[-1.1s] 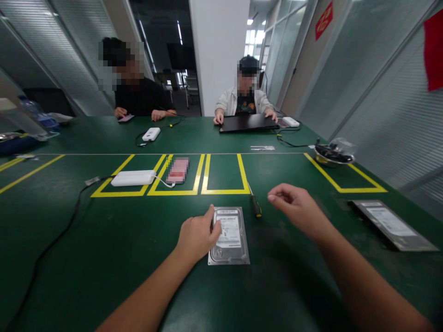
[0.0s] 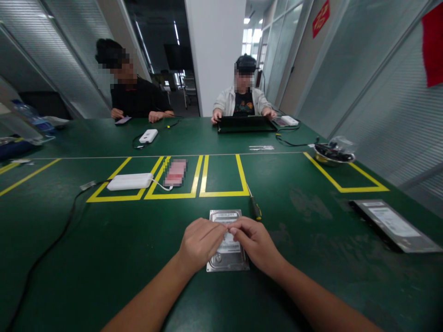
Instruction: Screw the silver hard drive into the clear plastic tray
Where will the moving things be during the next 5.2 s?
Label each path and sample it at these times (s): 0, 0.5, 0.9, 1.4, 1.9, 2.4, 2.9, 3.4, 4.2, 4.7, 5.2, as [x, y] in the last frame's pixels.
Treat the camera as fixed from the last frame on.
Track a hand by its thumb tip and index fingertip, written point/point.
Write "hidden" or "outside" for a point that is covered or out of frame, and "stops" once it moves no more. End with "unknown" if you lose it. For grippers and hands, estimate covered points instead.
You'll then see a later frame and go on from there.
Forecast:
left hand: [222, 233]/[228, 229] [208, 219]/[210, 221] [208, 211]/[209, 213] [210, 211]/[212, 211] [211, 212]/[214, 214] stops
right hand: [231, 229]/[231, 237] [229, 267]/[221, 248] [230, 276]/[222, 253] [231, 276]/[223, 255] [233, 278]/[223, 257] [232, 277]/[223, 256] [232, 278]/[224, 257] [232, 279]/[223, 257] [232, 277]/[225, 258] [234, 278]/[228, 259] [234, 278]/[229, 259]

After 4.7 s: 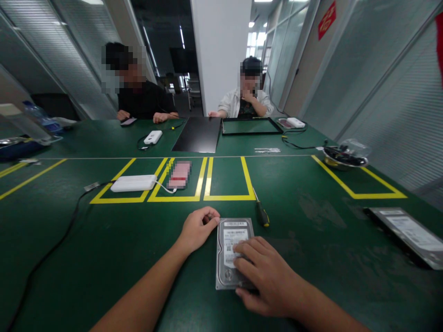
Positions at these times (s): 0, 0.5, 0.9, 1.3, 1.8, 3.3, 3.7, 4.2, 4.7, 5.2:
black and yellow screwdriver: [263, 214] [263, 214] [263, 214] [263, 214] [263, 214] [268, 192] [276, 175] [249, 181] [229, 190] [229, 190]
right hand: [242, 293]/[235, 270] [241, 293]/[235, 271] [243, 291]/[236, 270] [243, 291]/[237, 269] [256, 237]/[255, 237] [273, 191]/[265, 188] [271, 177]/[270, 166] [244, 181]/[251, 164] [227, 189]/[228, 178] [227, 190]/[228, 178]

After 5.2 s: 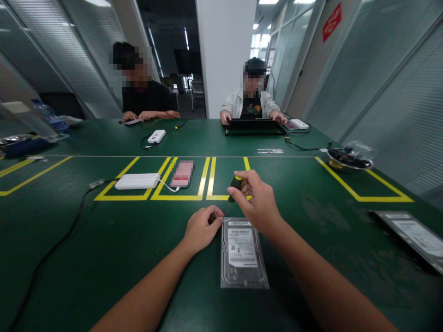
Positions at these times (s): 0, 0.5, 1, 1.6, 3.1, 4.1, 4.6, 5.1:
black and yellow screwdriver: [234, 189] [233, 190] [233, 190] [231, 193] [225, 193] stops
right hand: [232, 189]/[233, 177] [230, 190]/[232, 178] [231, 190]/[234, 179] [229, 190]/[231, 184] [225, 192]/[220, 185] [224, 192]/[221, 187] [225, 192]/[220, 187] [221, 193]/[219, 188]

